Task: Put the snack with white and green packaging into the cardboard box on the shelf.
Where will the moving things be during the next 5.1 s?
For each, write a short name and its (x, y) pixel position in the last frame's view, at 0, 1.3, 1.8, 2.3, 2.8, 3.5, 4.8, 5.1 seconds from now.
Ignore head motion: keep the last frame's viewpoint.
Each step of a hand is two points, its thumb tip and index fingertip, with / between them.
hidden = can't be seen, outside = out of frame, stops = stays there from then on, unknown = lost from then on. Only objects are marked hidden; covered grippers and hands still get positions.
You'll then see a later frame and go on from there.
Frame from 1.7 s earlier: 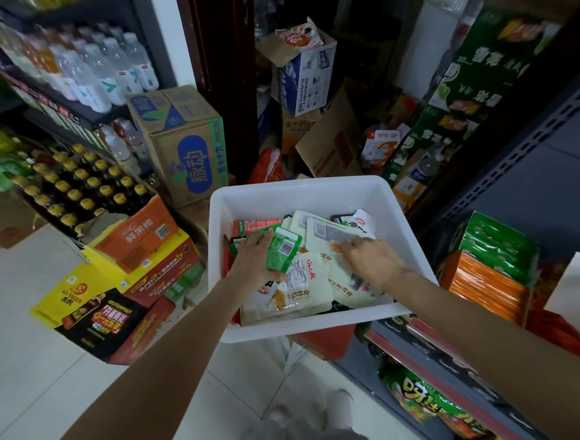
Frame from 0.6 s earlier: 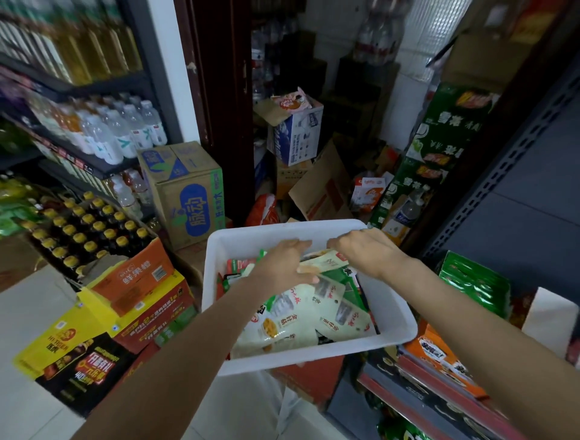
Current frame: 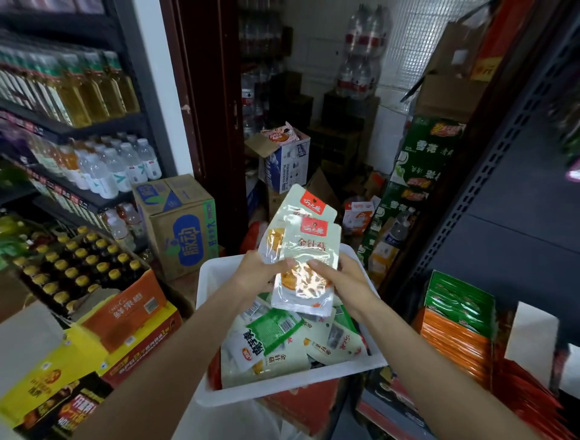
pale green enoki snack packets: (302, 251) outside outside outside outside stops
pale green enoki snack packets: hidden hidden hidden hidden hidden (316, 292) (410, 277) outside
left hand: (296, 260)/(294, 252) outside outside outside outside (293, 329)/(284, 284) (383, 270)/(382, 260) (559, 322)/(565, 309)
right hand: (308, 262)/(309, 252) outside outside outside outside (329, 300)/(333, 303) (417, 293)/(415, 277) outside

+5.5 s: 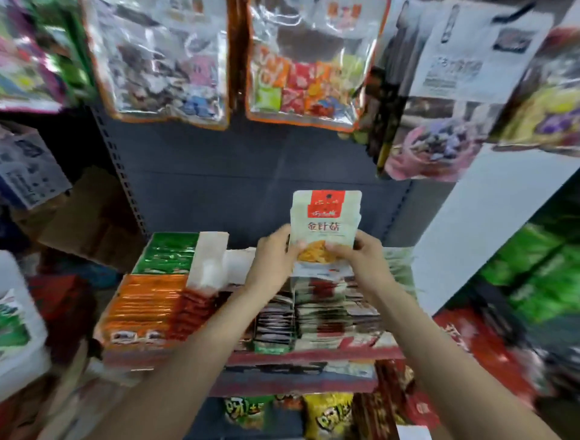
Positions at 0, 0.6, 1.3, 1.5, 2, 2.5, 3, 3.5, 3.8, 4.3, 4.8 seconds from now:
pale green enoki snack packets: (324, 231) (337, 247) (325, 267) (324, 276) (329, 272) hidden hidden hidden hidden hidden hidden
left hand: (303, 238)/(302, 227) (309, 294)/(308, 293) (310, 262)/(312, 257) (308, 267)/(308, 269) (245, 257)/(248, 252) outside outside outside outside outside outside
right hand: (327, 245)/(325, 232) (332, 260)/(330, 250) (341, 261)/(335, 260) (336, 267)/(331, 265) (268, 260)/(259, 252) outside outside outside outside outside outside/(37, 239)

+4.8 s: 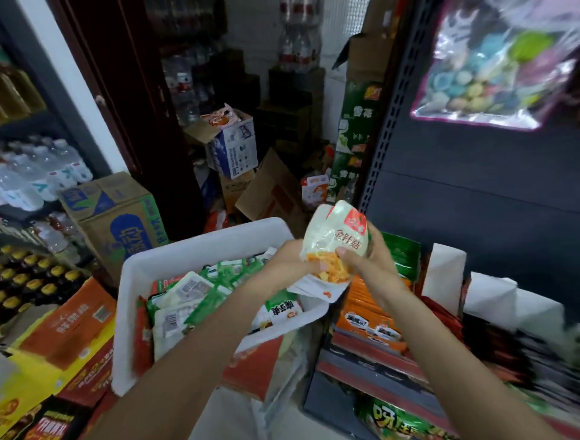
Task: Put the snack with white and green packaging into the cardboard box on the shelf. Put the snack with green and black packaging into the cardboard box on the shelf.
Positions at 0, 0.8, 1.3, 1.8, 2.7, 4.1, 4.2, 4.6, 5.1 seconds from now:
pale green enoki snack packets: (332, 249) outside outside outside outside hidden hidden hidden hidden
green konjac snack packet: hidden hidden hidden hidden hidden (258, 263) (257, 260) (262, 208) (241, 223)
green konjac snack packet: hidden hidden hidden hidden hidden (225, 275) (225, 275) (247, 256) (211, 246)
left hand: (328, 265)/(330, 250) outside outside outside (544, 295)/(544, 291) (211, 321)/(198, 276) (212, 321)/(199, 276) (208, 251)/(218, 278) (203, 251)/(200, 236)
right hand: (335, 251)/(353, 224) outside outside outside (569, 303)/(551, 292) (257, 284)/(267, 252) (258, 278)/(275, 248) (250, 241)/(248, 230) (249, 235)/(238, 238)

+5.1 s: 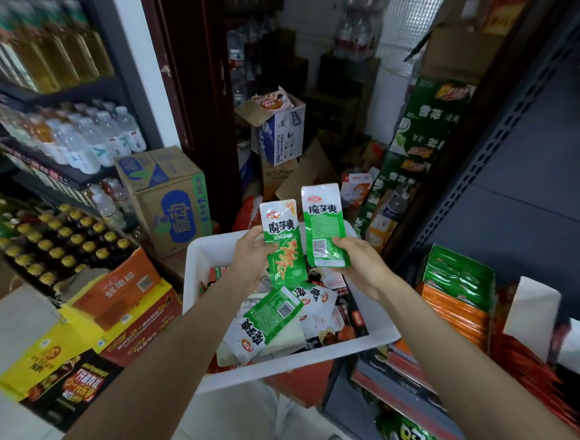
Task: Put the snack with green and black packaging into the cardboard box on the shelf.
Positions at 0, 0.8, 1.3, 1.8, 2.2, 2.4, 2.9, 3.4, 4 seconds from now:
green konjac snack packet: (324, 225) (225, 265) (243, 251) (520, 302) outside outside outside outside outside
green konjac snack packet: (283, 242) (224, 231) (228, 216) (485, 260) outside outside hidden hidden hidden
green konjac snack packet: (263, 324) (253, 326) (325, 271) (579, 339) outside outside hidden hidden hidden
left hand: (278, 249)/(276, 231) (223, 261)/(218, 249) (241, 248)/(233, 239) (527, 297)/(499, 268) outside outside outside outside outside
right hand: (330, 239)/(319, 241) (273, 336)/(255, 287) (331, 265)/(332, 282) outside/(579, 312) outside outside outside outside outside

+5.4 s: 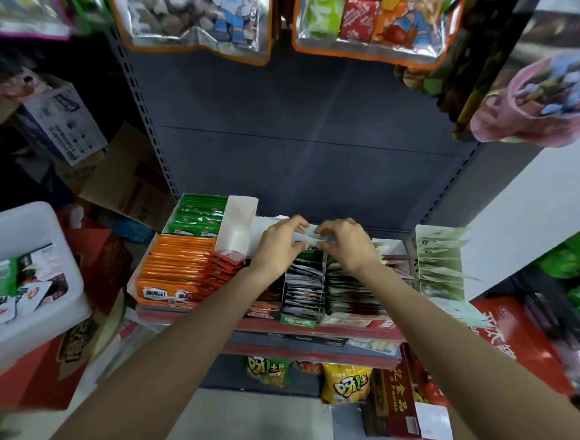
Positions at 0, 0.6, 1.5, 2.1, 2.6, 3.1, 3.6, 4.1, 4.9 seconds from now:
pale green enoki snack packets: outside outside outside outside outside (264, 207) (395, 196) (363, 234) (345, 252)
left hand: (304, 242)/(306, 227) (196, 229)/(200, 215) outside outside outside (239, 224)/(242, 207) (343, 264)/(344, 260) (351, 235)/(341, 214) (334, 232)/(337, 221)
right hand: (319, 242)/(317, 232) (224, 232)/(219, 222) outside outside outside (275, 224)/(270, 207) (398, 215)/(398, 202) (376, 246)/(374, 234) (353, 239)/(343, 224)

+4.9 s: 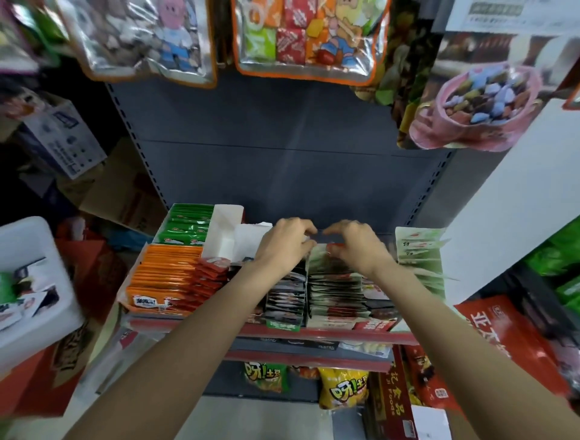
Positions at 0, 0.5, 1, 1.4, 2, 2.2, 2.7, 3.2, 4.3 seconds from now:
single pale green enoki snack packet: hidden outside outside outside outside outside outside (179, 212) (235, 204)
green konjac snack packet: hidden hidden hidden outside outside outside (88, 253) (278, 212) (304, 219)
left hand: (312, 238)/(316, 228) outside/(4, 263) outside outside outside outside (67, 248)/(70, 251) (187, 212)/(192, 212) (231, 207)/(234, 202)
right hand: (332, 244)/(322, 230) (38, 267)/(31, 255) outside outside outside outside (91, 227)/(94, 220) (291, 206)/(296, 197) (320, 208)/(317, 206)

